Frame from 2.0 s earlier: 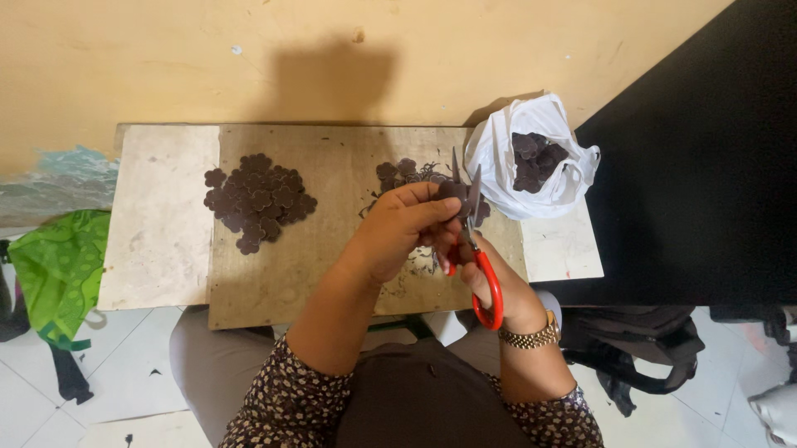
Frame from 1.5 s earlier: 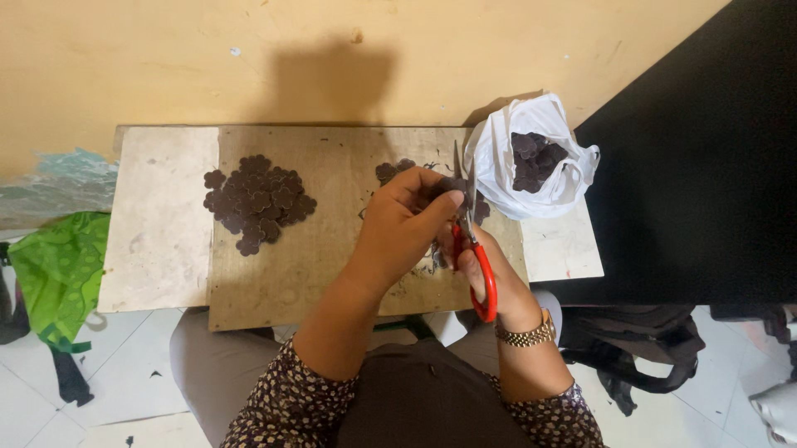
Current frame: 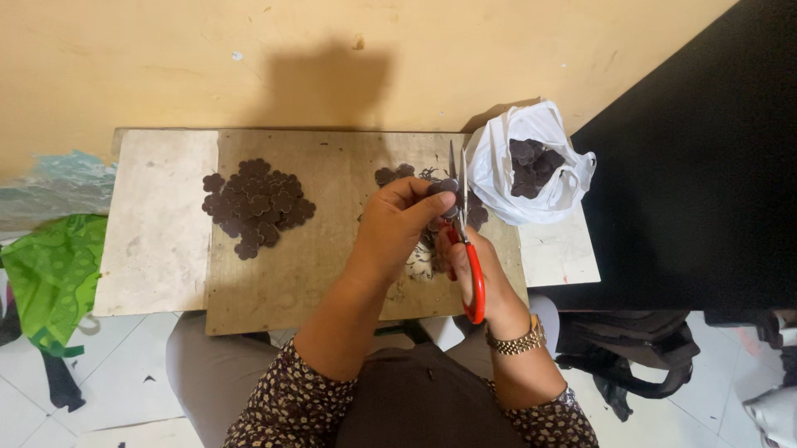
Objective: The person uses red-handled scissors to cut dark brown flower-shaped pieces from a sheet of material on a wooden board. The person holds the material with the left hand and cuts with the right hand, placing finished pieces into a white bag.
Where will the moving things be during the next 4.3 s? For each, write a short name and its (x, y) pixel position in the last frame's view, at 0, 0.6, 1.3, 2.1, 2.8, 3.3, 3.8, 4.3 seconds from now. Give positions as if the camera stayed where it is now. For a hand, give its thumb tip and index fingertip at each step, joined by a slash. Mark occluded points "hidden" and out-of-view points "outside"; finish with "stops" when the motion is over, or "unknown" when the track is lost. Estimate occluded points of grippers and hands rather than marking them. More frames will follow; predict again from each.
left hand: (446, 198)/(443, 200) (441, 189)/(441, 192) (437, 188)/(436, 189) (437, 189)/(440, 186) (442, 199)/(442, 194) (447, 201)/(433, 178) (445, 203)/(429, 176) (436, 205)/(422, 169)
right hand: (460, 247)/(439, 249) (456, 247)/(445, 257) (455, 247)/(447, 261) (449, 250)/(435, 242) (459, 265)/(429, 252) (463, 268)/(450, 262) (465, 265)/(454, 270) (460, 267)/(454, 270)

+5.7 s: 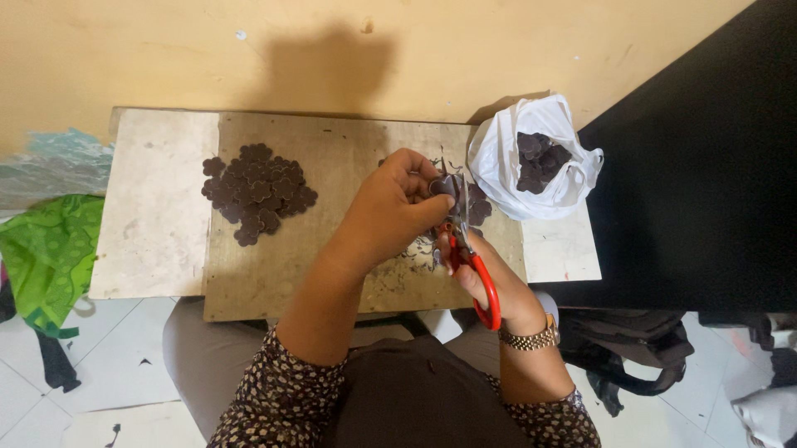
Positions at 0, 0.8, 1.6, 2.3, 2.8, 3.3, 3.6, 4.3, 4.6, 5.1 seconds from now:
red-handled scissors: (464, 246) (467, 242) (453, 242) (453, 245) (453, 245) (457, 249) (458, 251) (466, 254) (478, 250) (485, 248)
dark brown flower-shaped piece: (445, 189) (449, 187) (436, 186) (430, 191) (429, 189) (433, 196) (433, 196) (449, 204) (461, 208) (469, 199)
left hand: (446, 201)/(436, 180) (449, 195)/(438, 190) (436, 196)/(433, 192) (430, 201)/(428, 197) (429, 198)/(428, 196) (434, 206)/(433, 203) (436, 206)/(434, 203) (450, 215)/(445, 213) (465, 215)/(462, 215) (471, 205)/(467, 209)
right hand: (466, 272)/(446, 260) (473, 261)/(443, 262) (444, 266)/(434, 249) (445, 271)/(422, 242) (452, 268)/(428, 254) (463, 281)/(426, 251) (459, 275)/(433, 258) (477, 285)/(433, 253) (482, 278)/(436, 242) (496, 282)/(446, 248)

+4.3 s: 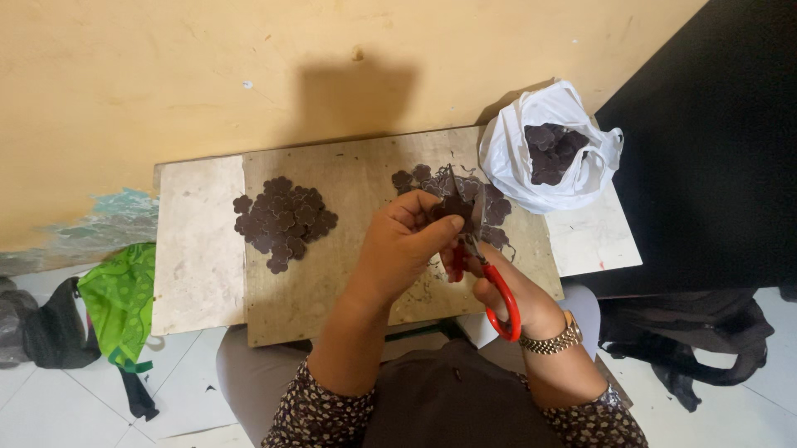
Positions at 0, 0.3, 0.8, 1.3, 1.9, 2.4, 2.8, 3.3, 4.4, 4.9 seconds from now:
red-handled scissors: (476, 258) (488, 253) (494, 250) (494, 243) (490, 246) (491, 245) (493, 246) (489, 241) (477, 238) (479, 247)
dark brown flower-shaped piece: (451, 212) (465, 213) (470, 204) (480, 201) (473, 200) (469, 201) (475, 201) (463, 197) (454, 171) (450, 182)
left hand: (453, 222)/(449, 221) (469, 220)/(467, 220) (473, 209)/(471, 214) (481, 207)/(476, 214) (472, 205)/(469, 215) (468, 203)/(467, 209) (474, 205)/(473, 211) (463, 199)/(459, 197) (451, 184)/(454, 177) (450, 198)/(445, 177)
right hand: (487, 288)/(447, 260) (491, 280)/(448, 249) (505, 283)/(458, 254) (501, 266)/(459, 248) (489, 255)/(468, 258) (489, 254)/(468, 260) (493, 256)/(471, 261) (487, 250)/(472, 259) (474, 251)/(450, 253) (474, 256)/(459, 266)

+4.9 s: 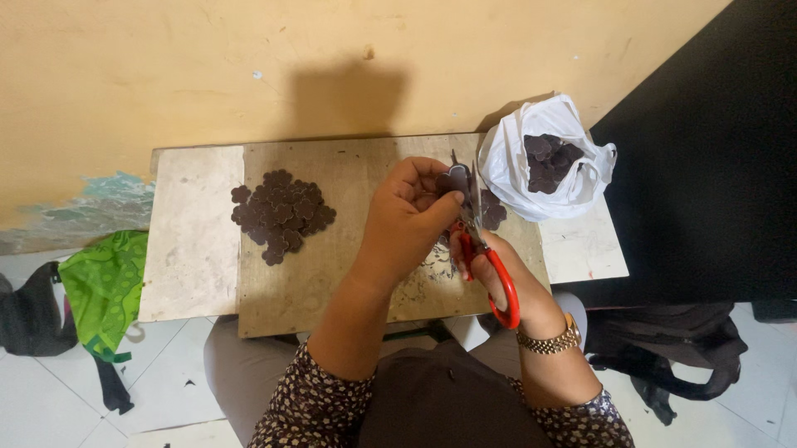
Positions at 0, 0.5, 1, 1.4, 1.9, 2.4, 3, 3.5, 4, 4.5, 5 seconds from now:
dark brown flower-shaped piece: (455, 180) (458, 184) (457, 184) (455, 185) (458, 190) (464, 193) (465, 198) (465, 197) (473, 206) stops
left hand: (454, 196)/(450, 175) (458, 199)/(456, 182) (458, 199)/(456, 184) (456, 199)/(453, 186) (458, 205)/(455, 191) (459, 206)/(457, 202) (463, 205)/(464, 203) (461, 209)/(465, 212) (472, 213)/(471, 224) (477, 212)/(468, 218) (474, 213)/(465, 217)
right hand: (475, 253)/(458, 264) (481, 261)/(461, 265) (484, 257)/(462, 265) (472, 262)/(465, 266) (486, 268)/(462, 265) (490, 272)/(452, 264) (491, 272)/(451, 253) (494, 274)/(456, 261) (501, 274)/(453, 257) (481, 259)/(459, 256) (475, 254)/(461, 256)

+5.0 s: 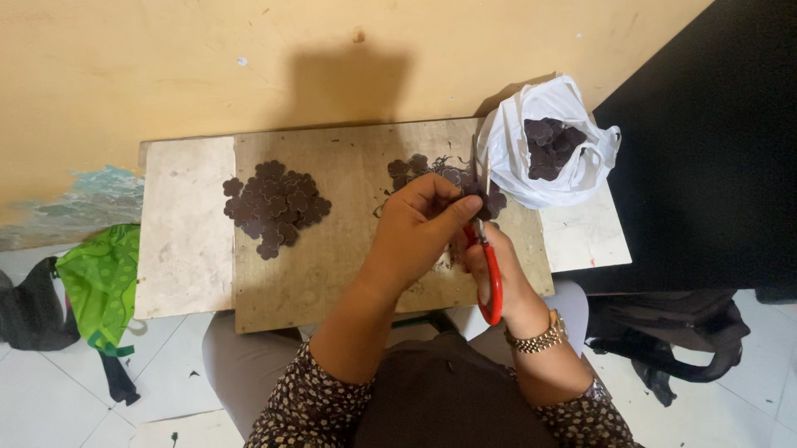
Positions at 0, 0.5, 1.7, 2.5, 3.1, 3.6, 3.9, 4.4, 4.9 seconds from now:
dark brown flower-shaped piece: (471, 194) (450, 193) (464, 184) (441, 183) (447, 185) stops
left hand: (471, 205)/(462, 210) (452, 200)/(447, 193) (458, 195)/(458, 189) (449, 193)/(450, 182) (455, 196)/(451, 184) stops
right hand: (473, 248)/(459, 249) (469, 235)/(466, 249) (489, 244)/(461, 247) (473, 254)/(457, 253) (467, 258)/(456, 256) (469, 255)/(461, 261) (471, 259)/(458, 262) (473, 259)/(448, 260) (475, 269)/(455, 268)

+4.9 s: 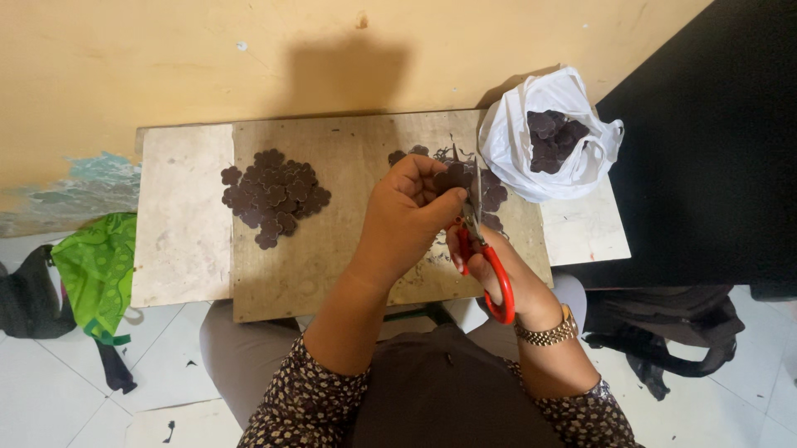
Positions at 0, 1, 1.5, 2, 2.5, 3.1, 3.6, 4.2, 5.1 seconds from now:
dark brown flower-shaped piece: (455, 178) (446, 180) (439, 178) (434, 181) (455, 191) (470, 190) (473, 192) (466, 188) (451, 186)
left hand: (458, 192)/(450, 176) (450, 192)/(443, 176) (441, 188)/(436, 174) (438, 191)/(433, 175) (455, 201)/(450, 194) (469, 198)/(467, 202) (475, 200)/(465, 202) (468, 195)/(464, 193) (451, 186)/(451, 184)
right hand: (477, 259)/(456, 259) (459, 255)/(456, 252) (465, 253)/(463, 254) (457, 252)/(464, 256) (482, 266)/(444, 248) (494, 260)/(450, 233) (491, 260)/(454, 237) (486, 251)/(463, 243) (478, 240)/(468, 253)

